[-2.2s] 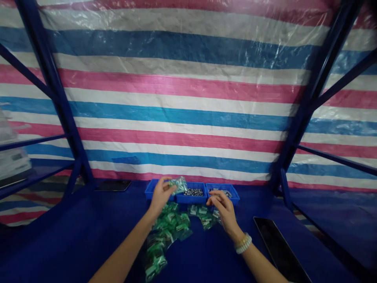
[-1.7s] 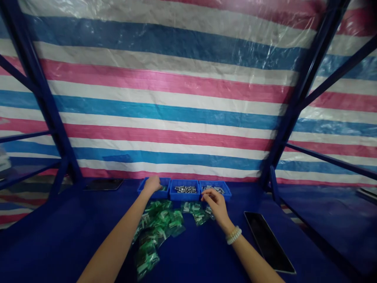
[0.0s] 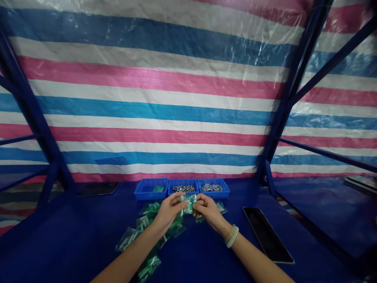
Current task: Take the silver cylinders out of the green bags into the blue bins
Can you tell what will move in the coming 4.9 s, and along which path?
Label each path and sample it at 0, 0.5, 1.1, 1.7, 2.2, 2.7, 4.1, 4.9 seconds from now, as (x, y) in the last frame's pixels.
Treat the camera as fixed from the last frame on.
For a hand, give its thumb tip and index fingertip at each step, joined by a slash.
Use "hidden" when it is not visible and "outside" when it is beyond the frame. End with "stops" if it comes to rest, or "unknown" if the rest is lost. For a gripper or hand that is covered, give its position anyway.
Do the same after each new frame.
small green bag of silver cylinders: (189, 204) (190, 203) (177, 190) (160, 188) hidden hidden hidden hidden
small green bag of silver cylinders: (200, 219) (200, 219) (200, 219) (200, 219) (198, 215) (189, 206) (156, 189) hidden
left hand: (188, 201)/(186, 195) (182, 208)/(185, 214) (172, 187)/(168, 184) (159, 185)/(158, 183) (177, 195)/(181, 188) (189, 204)/(187, 197) (156, 186)/(155, 185) (185, 206)/(184, 197)
right hand: (192, 205)/(194, 205) (200, 204)/(196, 210) (199, 198)/(198, 189) (200, 199)/(196, 199) (198, 220)/(191, 205) (191, 205)/(190, 199) (192, 205)/(188, 202) (194, 203)/(191, 205)

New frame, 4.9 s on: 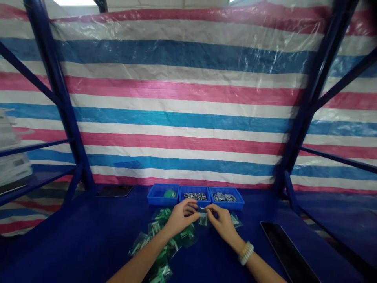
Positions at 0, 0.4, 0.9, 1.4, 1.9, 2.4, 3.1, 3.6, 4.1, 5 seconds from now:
small green bag of silver cylinders: (203, 217) (201, 210) (203, 212) (170, 182) (160, 192) hidden hidden hidden hidden hidden
small green bag of silver cylinders: hidden hidden hidden (221, 221) (221, 221) (222, 220) (205, 212) (204, 210) (201, 213) hidden
left hand: (198, 213)/(197, 204) (197, 209)/(195, 209) (195, 215)/(198, 221) (166, 181)/(165, 178) (157, 188)/(159, 189) (179, 189)/(182, 189) (202, 212)/(198, 206) (198, 217)/(201, 224) (196, 206)/(194, 204) (168, 189)/(172, 186)
right hand: (207, 210)/(203, 213) (205, 212)/(205, 211) (214, 212)/(210, 216) (213, 204)/(212, 197) (218, 199)/(216, 197) (226, 214)/(230, 215) (207, 212)/(211, 211) (214, 212)/(210, 218) (208, 211)/(206, 201) (238, 199)/(235, 201)

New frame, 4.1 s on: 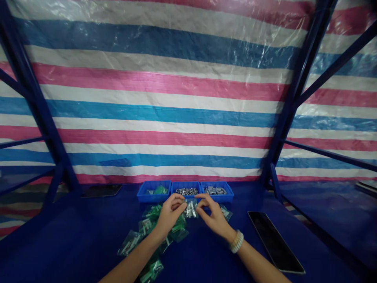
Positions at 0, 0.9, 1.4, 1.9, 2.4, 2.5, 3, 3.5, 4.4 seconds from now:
small green bag of silver cylinders: (226, 213) (226, 213) (209, 215) (191, 210) (193, 209) (193, 210) (158, 182) (147, 190) hidden
pile of green bags: (153, 233) (153, 233) (153, 233) (153, 233) (153, 233) (153, 233) (153, 233) (153, 233) (197, 227)
left hand: (186, 203)/(184, 201) (158, 187)/(162, 183) (185, 207)/(186, 204) (189, 210)/(186, 208) (185, 216)/(192, 222) (186, 215)/(192, 218) (155, 182)/(155, 177) (147, 187)/(149, 182) (195, 248)/(196, 225)
right hand: (197, 206)/(196, 197) (227, 193)/(225, 195) (213, 218)/(213, 211) (192, 212)/(193, 209) (202, 212)/(197, 219) (200, 213)/(196, 216) (195, 211)/(193, 202) (196, 211)/(195, 208) (212, 239)/(204, 223)

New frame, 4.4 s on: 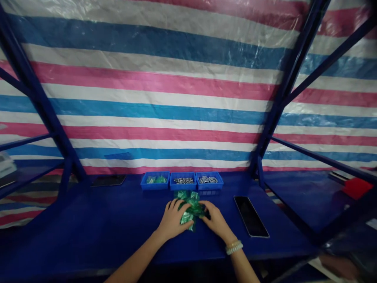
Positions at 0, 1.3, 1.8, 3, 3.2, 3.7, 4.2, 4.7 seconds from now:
pile of green bags: (190, 208) (182, 199) stops
small green bag of silver cylinders: hidden (189, 217) (173, 206) hidden hidden hidden hidden hidden
small green bag of silver cylinders: hidden hidden hidden (183, 220) (183, 219) (184, 219) (186, 219) (169, 191)
left hand: (190, 224)/(190, 207) (177, 220)/(183, 228) (171, 204)/(167, 205) (178, 217)/(177, 210) (181, 222)/(181, 214) (181, 216)/(180, 214) (174, 223)/(180, 231) (164, 191)/(162, 186)
right hand: (202, 218)/(197, 206) (202, 215)/(196, 223) (192, 210)/(191, 203) (190, 219)/(192, 222) (189, 220)/(190, 222) (188, 218)/(189, 218) (199, 219)/(192, 224) (195, 206)/(194, 195)

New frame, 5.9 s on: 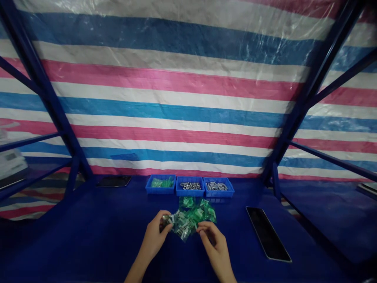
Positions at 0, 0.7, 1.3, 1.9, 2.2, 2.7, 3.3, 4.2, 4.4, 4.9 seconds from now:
small green bag of silver cylinders: (169, 220) (189, 236) (164, 185) (162, 183) hidden hidden hidden hidden hidden hidden
small green bag of silver cylinders: hidden hidden (179, 216) (179, 216) (179, 216) (179, 215) (185, 199) (192, 200) (189, 199) (153, 181)
left hand: (173, 224)/(173, 218) (179, 233)/(183, 244) (161, 185)/(159, 183) (155, 182)/(159, 181) (155, 183)/(159, 184) (180, 221)/(178, 213) (181, 196)/(176, 186) (184, 205)/(187, 211) (183, 198)/(183, 198) (150, 180)/(151, 177)
right hand: (201, 229)/(198, 225) (202, 232)/(195, 237) (198, 235)/(195, 223) (203, 240)/(199, 239) (203, 240)/(199, 241) (204, 230)/(200, 232) (191, 201)/(190, 194) (200, 202)/(195, 206) (197, 200)/(195, 197) (197, 200)/(194, 201)

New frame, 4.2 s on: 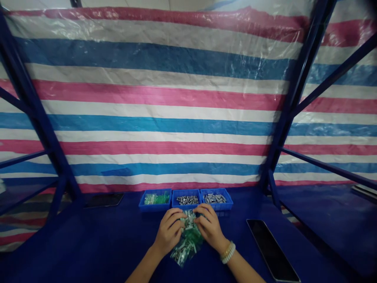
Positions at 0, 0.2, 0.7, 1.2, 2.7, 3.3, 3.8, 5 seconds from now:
small green bag of silver cylinders: (188, 219) (186, 218) (147, 199) hidden hidden hidden hidden hidden
small green bag of silver cylinders: hidden hidden (182, 221) (182, 222) (164, 194) hidden hidden hidden
small green bag of silver cylinders: hidden hidden hidden hidden (186, 221) (186, 221) (187, 220) (194, 213)
left hand: (180, 224)/(184, 231) (180, 216)/(179, 217) (145, 198)/(145, 194) (182, 224)/(177, 221) (162, 196)/(162, 190) (164, 200)/(166, 201) (187, 223)/(183, 218) (190, 215)/(188, 218)
right hand: (198, 220)/(193, 225) (195, 218)/(193, 214) (194, 217)/(191, 219) (197, 219)/(193, 220) (199, 213)/(199, 206) (200, 212)/(198, 208) (203, 208)/(200, 206) (202, 212)/(201, 211)

